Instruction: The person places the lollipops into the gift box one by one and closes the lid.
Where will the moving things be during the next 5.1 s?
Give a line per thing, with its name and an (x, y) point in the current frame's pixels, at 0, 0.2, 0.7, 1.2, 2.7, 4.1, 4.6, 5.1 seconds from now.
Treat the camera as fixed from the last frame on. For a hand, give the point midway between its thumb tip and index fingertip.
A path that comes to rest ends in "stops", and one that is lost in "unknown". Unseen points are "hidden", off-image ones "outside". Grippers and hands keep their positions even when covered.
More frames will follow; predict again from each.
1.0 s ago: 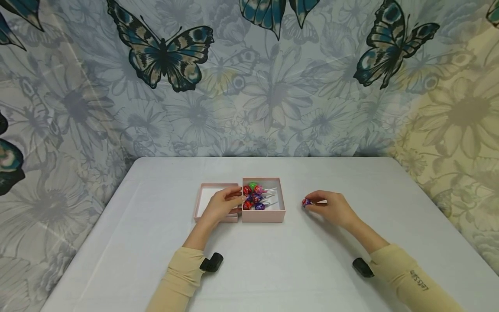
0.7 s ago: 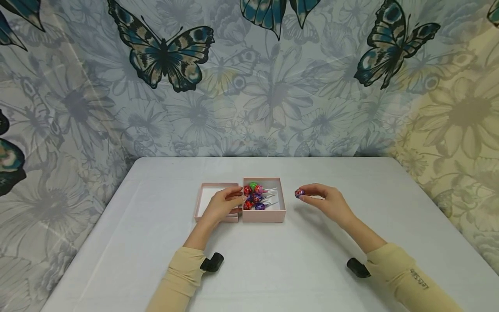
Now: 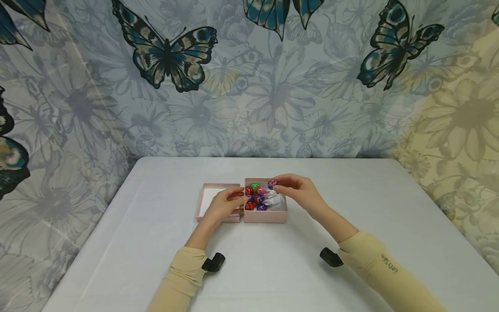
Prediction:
purple-wrapped lollipop: (272, 184) (261, 192) (258, 201) (256, 201) hidden hidden hidden hidden
pink gift box lid: (218, 201) (218, 201) (218, 201) (218, 201) (218, 201) (245, 197) (272, 215) (275, 215)
left hand: (252, 193) (252, 193) (253, 193) (253, 193) (222, 178) (229, 196) (253, 216) (250, 210)
right hand: (280, 184) (269, 193) (263, 205) (264, 203) (263, 189) (281, 193) (300, 205) (299, 207)

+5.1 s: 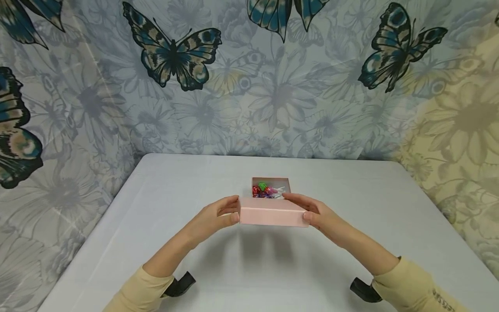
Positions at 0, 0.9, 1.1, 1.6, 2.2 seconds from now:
pink gift box lid: (272, 211) (274, 192) stops
left hand: (247, 206) (260, 189) stops
right hand: (296, 204) (299, 191) (299, 190) (297, 191) (295, 194)

